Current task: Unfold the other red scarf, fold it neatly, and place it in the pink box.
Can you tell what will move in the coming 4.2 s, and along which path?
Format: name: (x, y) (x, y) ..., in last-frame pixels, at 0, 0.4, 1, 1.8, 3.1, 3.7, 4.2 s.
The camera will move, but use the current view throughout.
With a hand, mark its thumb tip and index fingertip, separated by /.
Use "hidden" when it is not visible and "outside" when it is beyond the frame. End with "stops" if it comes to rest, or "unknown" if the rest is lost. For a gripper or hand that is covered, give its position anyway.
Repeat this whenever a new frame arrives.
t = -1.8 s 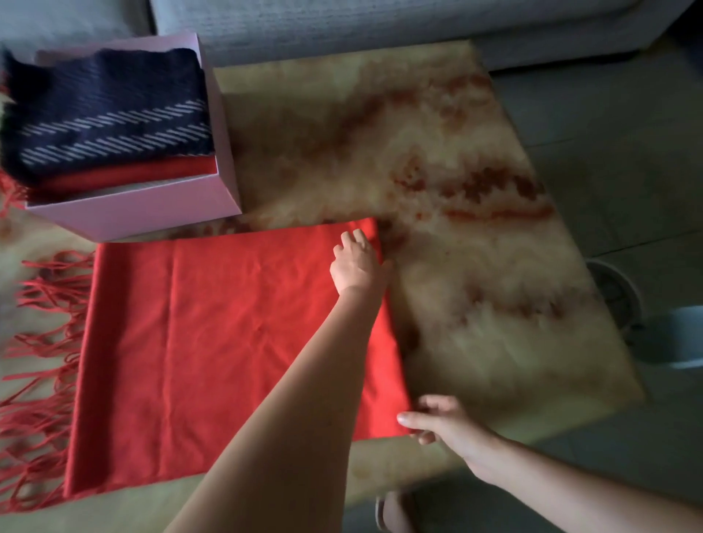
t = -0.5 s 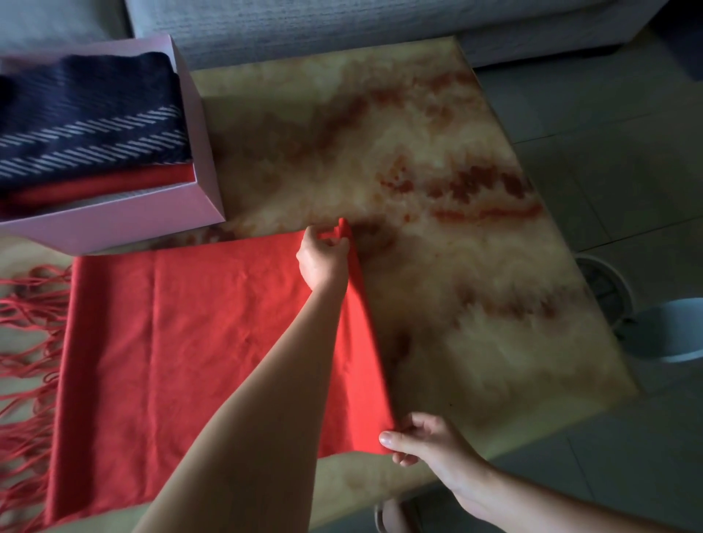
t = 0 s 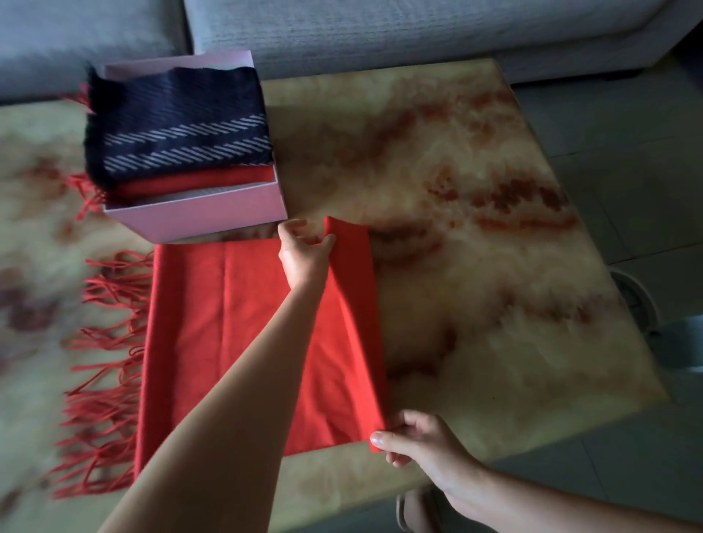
red fringed scarf: (258, 346) (237, 350) (183, 360) (201, 355) (214, 350) stops
left hand: (333, 238)/(307, 227) (234, 251)/(199, 244) (126, 270)/(92, 264) (161, 256)/(151, 247) (167, 261)/(143, 249) (171, 264)/(146, 252) (159, 280)/(145, 277)
right hand: (367, 441)/(375, 436) (257, 474)/(264, 465) (112, 504)/(116, 496) (119, 479)/(127, 475) (272, 298)/(292, 302) (277, 252)/(286, 255) (271, 333)/(288, 331)

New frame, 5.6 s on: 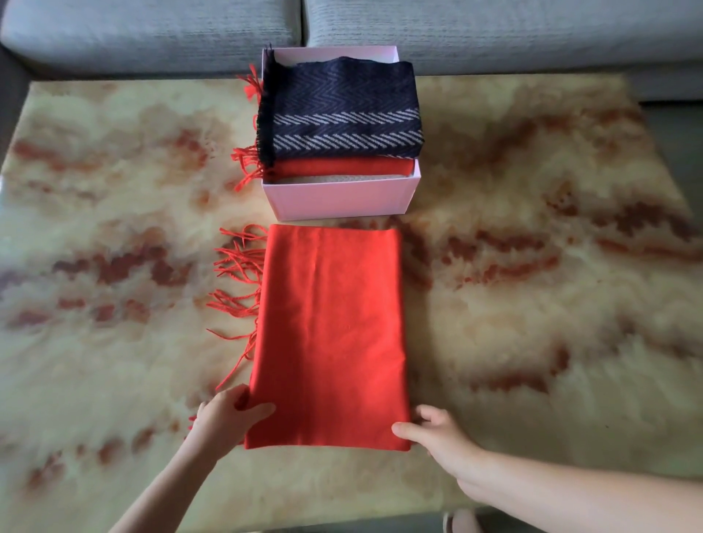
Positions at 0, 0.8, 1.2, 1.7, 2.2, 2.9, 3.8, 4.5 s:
red fringed scarf: (330, 332) (327, 333) (331, 301) (332, 271) (335, 273) stops
left hand: (279, 406)/(250, 417) (261, 419)/(233, 375) (260, 346)/(269, 335) (274, 228)/(273, 221) (294, 297)/(255, 264) (312, 307)/(315, 279) (283, 287)/(273, 254) (290, 287)/(292, 252)
right hand: (393, 432)/(394, 428) (396, 436)/(402, 395) (421, 361)/(390, 338) (387, 232)/(395, 242) (386, 305)/(404, 297) (393, 297)/(413, 298) (390, 277)/(393, 242) (392, 281)/(382, 246)

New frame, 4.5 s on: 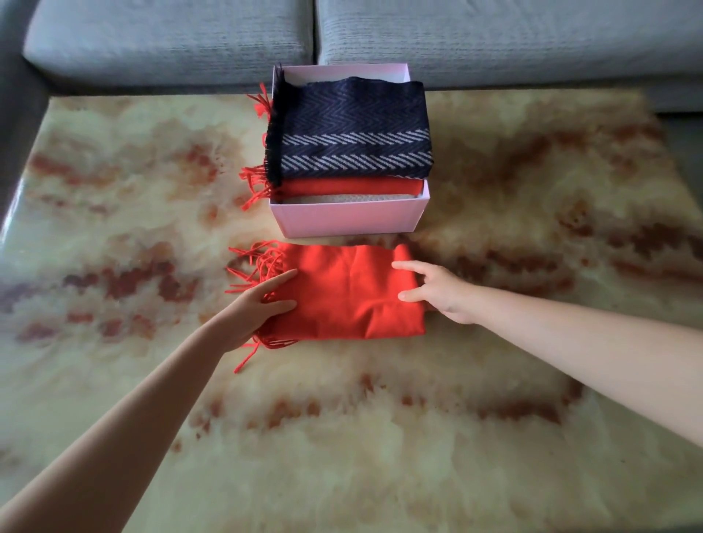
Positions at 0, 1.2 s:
red fringed scarf: (344, 291) (354, 111)
left hand: (295, 307)/(298, 271) (297, 125)/(289, 67)
right hand: (398, 302)/(389, 265) (424, 121)/(421, 64)

